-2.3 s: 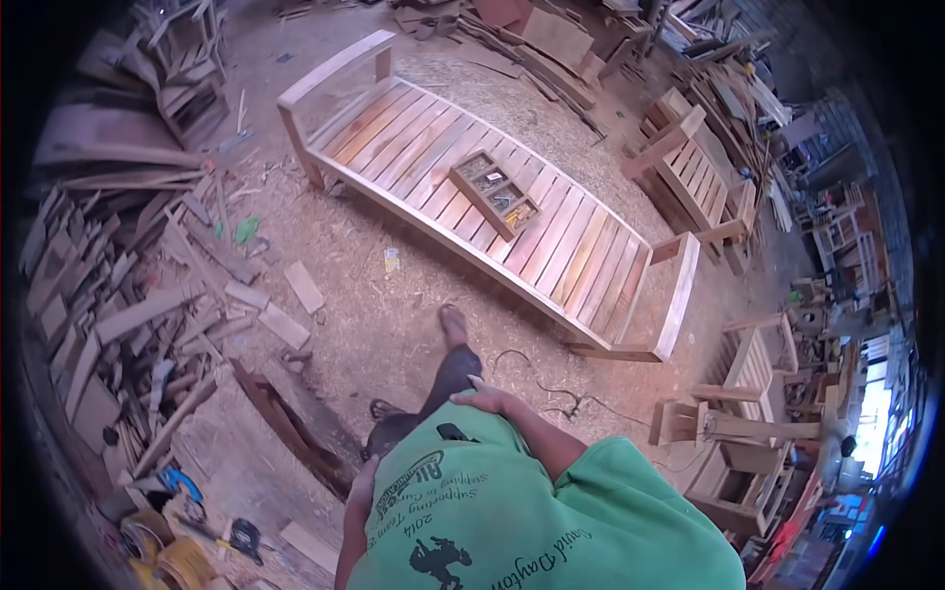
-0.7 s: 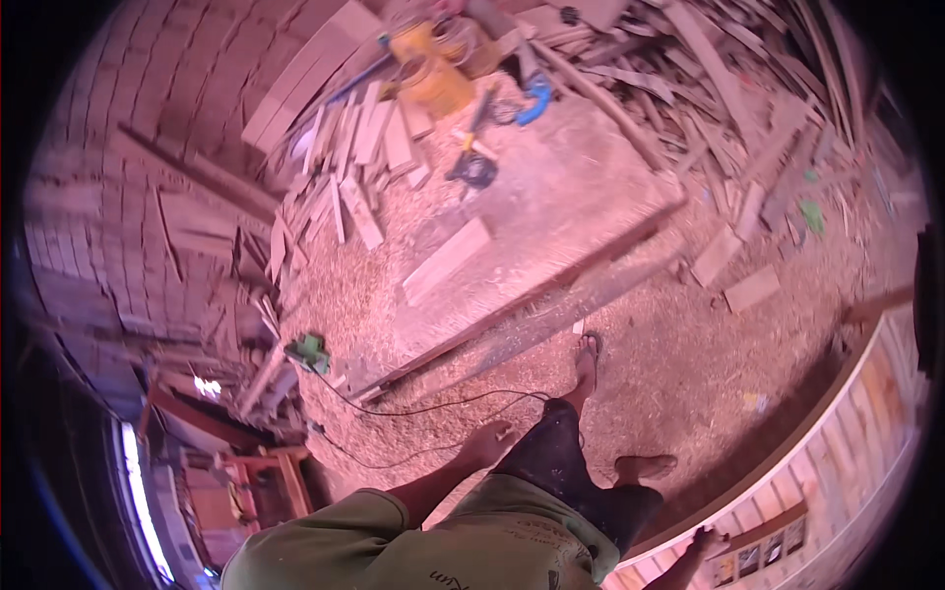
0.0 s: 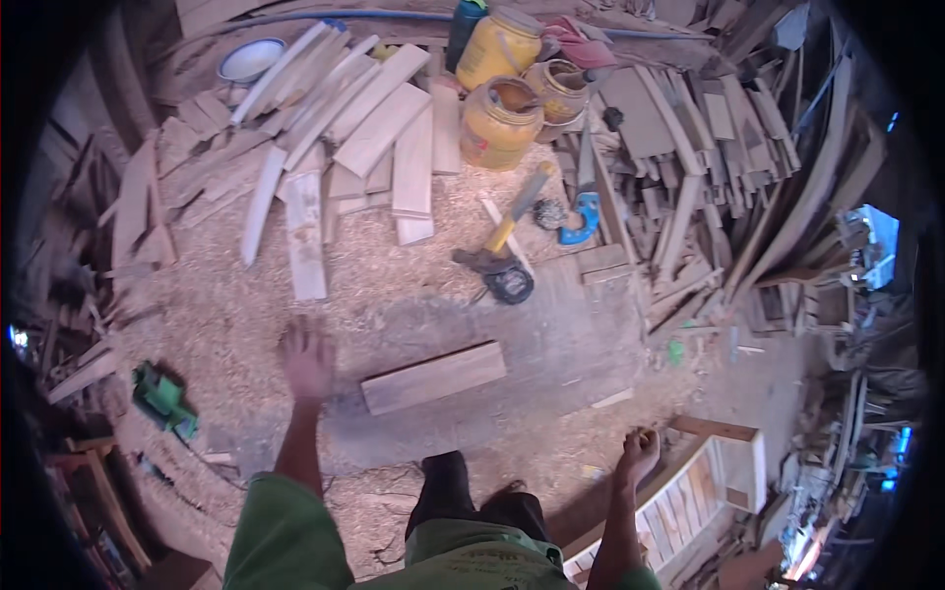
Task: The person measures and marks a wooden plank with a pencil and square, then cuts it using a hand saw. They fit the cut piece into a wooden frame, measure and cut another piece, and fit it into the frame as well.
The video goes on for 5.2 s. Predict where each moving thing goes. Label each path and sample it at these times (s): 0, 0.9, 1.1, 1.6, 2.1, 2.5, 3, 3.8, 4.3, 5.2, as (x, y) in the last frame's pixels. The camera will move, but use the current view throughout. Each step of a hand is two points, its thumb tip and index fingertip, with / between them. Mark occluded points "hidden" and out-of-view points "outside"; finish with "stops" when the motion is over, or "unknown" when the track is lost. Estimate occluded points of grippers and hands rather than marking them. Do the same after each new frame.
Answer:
yellow pencil: (644, 440) (616, 338) (615, 340) (609, 343) (610, 346) (613, 347) (604, 340) (599, 340) (612, 336) (614, 335)
stained pale wooden plank: (306, 236) (306, 236) (306, 236) (221, 298) (226, 333) stops
wide pale wooden plank: (382, 128) (382, 128) (382, 128) (382, 128) (396, 115) (428, 142) (418, 148) (163, 322) (186, 323) (185, 316)
narrow white wooden strip: (263, 204) (263, 204) (263, 204) (263, 204) (263, 204) (263, 204) (263, 204) (263, 204) (258, 208) (165, 325)
short narrow wooden strip: hidden hidden hidden hidden hidden hidden hidden (137, 309) (173, 313) (173, 313)
left hand: (327, 340)/(315, 317) (245, 316)/(226, 305) (320, 273)/(279, 262) (253, 319)/(221, 334) (421, 154)/(364, 117) (434, 185)/(389, 150) (418, 208)/(393, 162) (169, 320)/(145, 322) (262, 220)/(253, 215) (215, 346)/(189, 358)
right hand: (634, 432)/(635, 435) (607, 332)/(622, 328) (600, 334)/(615, 331) (595, 338)/(610, 335) (594, 339)/(609, 337) (594, 340)/(610, 335) (595, 334)/(610, 329) (599, 334)/(618, 329) (600, 332)/(618, 328) (607, 328)/(621, 328)

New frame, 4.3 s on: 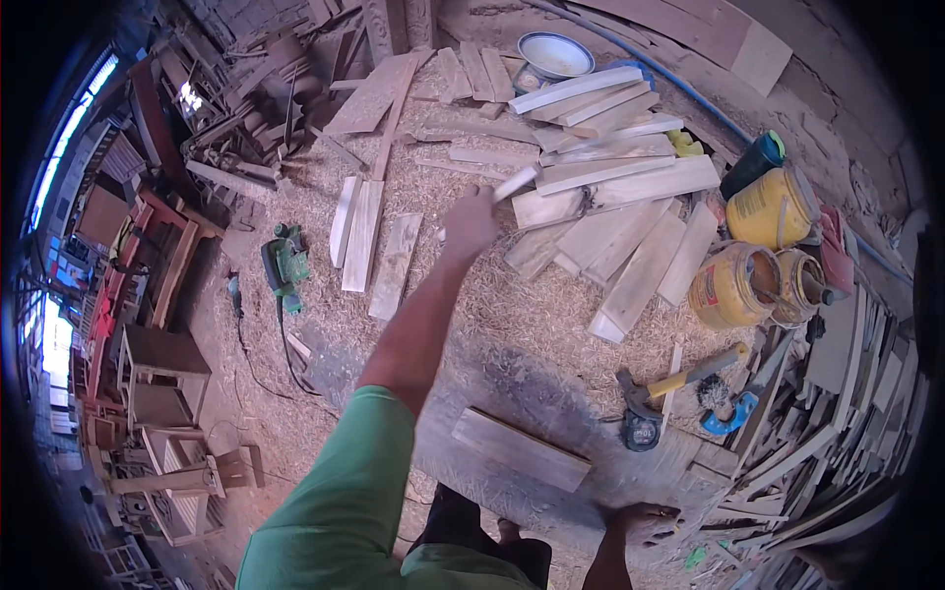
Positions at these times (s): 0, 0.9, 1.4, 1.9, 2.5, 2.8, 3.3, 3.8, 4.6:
wide pale wooden plank: (362, 236) (364, 223) (400, 235) (407, 307) stops
narrow white wooden strip: (495, 196) (341, 216) stops
long tan wooden plank: (642, 273) (642, 273) (642, 273) (642, 273) (642, 273) (630, 255) (475, 312) (437, 317) (437, 317)
left hand: (491, 207)/(485, 195) (372, 266)/(342, 255) (408, 288)/(374, 278) (471, 322)/(435, 284) (584, 337)/(567, 301) (625, 330)/(593, 297) (443, 380)/(433, 361) (573, 290)/(552, 293) (565, 222)/(564, 232)
right hand: (667, 508)/(681, 515) (675, 510)/(684, 517) (665, 506)/(678, 516) (657, 510)/(673, 514) (654, 510)/(671, 514) (660, 506)/(674, 510) (657, 508)/(674, 512) (652, 508)/(671, 512) (646, 497)/(665, 502)

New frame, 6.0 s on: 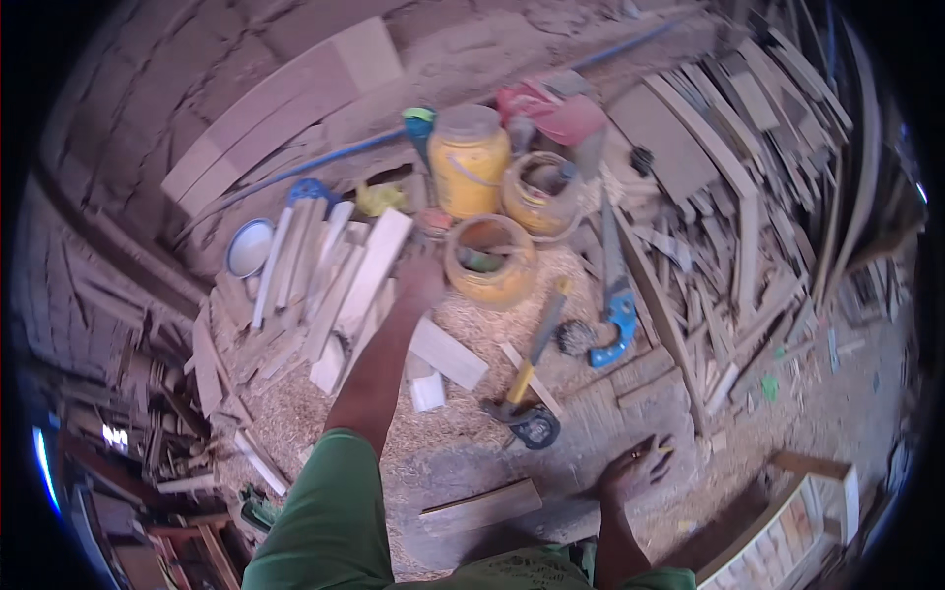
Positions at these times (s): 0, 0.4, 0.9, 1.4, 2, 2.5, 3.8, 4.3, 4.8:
metal try square: hidden hidden (435, 441) (432, 432) (521, 480) (533, 493) (482, 460) (453, 463) (453, 463)
yellow pencil: (660, 450) (659, 452) (657, 443) (658, 433) (653, 500) (604, 526) hidden hidden hidden
left hand: (450, 281)/(435, 251) (428, 266)/(409, 243) (397, 432)/(392, 409) (424, 459)/(424, 458) (495, 463)/(499, 450) (513, 476)/(506, 464) (477, 470)/(453, 465) (479, 465)/(456, 456) (530, 509)/(492, 481)
right hand: (639, 449)/(658, 437) (641, 449)/(660, 435) (640, 439)/(658, 426) (642, 431)/(662, 419) (665, 497)/(656, 483) (602, 526)/(597, 520) outside unknown

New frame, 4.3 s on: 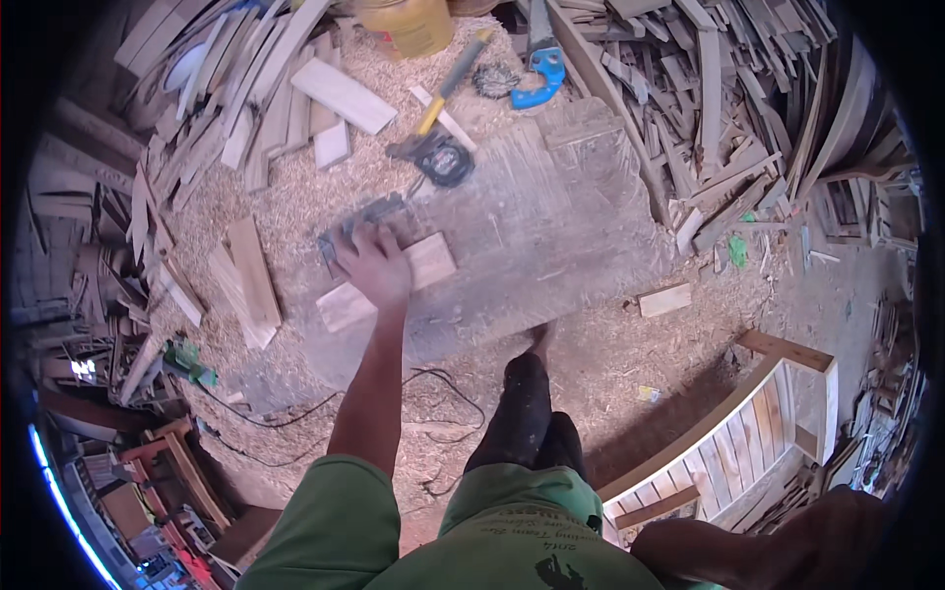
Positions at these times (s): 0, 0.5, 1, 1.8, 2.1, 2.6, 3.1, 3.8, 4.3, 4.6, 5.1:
rectangular wooden plank: (387, 282) (390, 290) (429, 290) (574, 185) (558, 175) stops
blue-handled hand saw: (543, 44) (543, 44) (549, 53) (712, 15) (646, 37) (238, 185) (246, 213) stops
orange-handled hand saw: hidden hidden hidden (359, 6) hidden hidden hidden hidden hidden outside outside
left hand: (385, 231)/(359, 220) (447, 294)/(400, 252) (490, 291)/(440, 254) (641, 188)/(602, 135) (552, 168)/(494, 137) (328, 293)/(312, 320) (321, 304)/(301, 332) unknown

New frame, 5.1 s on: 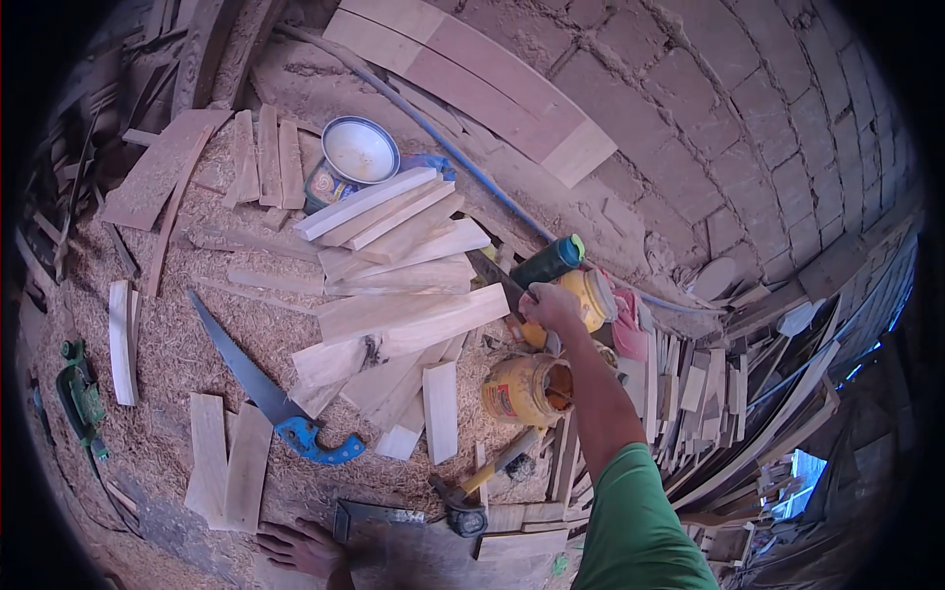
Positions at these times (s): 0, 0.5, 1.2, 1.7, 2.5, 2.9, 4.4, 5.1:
orange-handled hand saw: (506, 285) (562, 286) (707, 373) (651, 557) (607, 581) (591, 577) (596, 582) (604, 553)
right hand: (524, 304)/(533, 306) (593, 289)/(605, 287) (735, 398)/(719, 395) outside outside outside outside (595, 577)/(587, 576)

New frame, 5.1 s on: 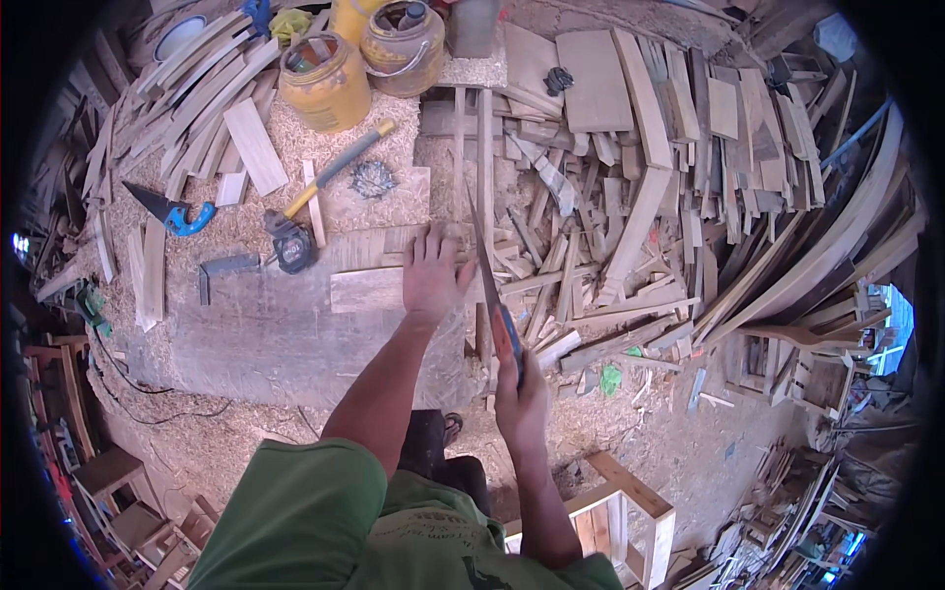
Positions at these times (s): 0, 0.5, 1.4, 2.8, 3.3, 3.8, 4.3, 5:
orange-handled hand saw: (492, 295) (490, 297) (485, 277) (502, 383) (502, 381) (501, 382) (498, 370) (482, 309)
left hand: (473, 261)/(452, 238) (471, 261)/(450, 244) (465, 307)/(445, 243) (462, 305)/(439, 242) (461, 304)/(440, 243) (461, 305)/(440, 244) (461, 304)/(441, 242) (457, 307)/(434, 248)
right hand: (508, 357)/(507, 357) (507, 360)/(508, 366) (496, 334)/(500, 344) (516, 444)/(516, 443) (517, 451)/(514, 451) (510, 442)/(512, 443) (503, 431)/(508, 429) (489, 377)/(494, 373)

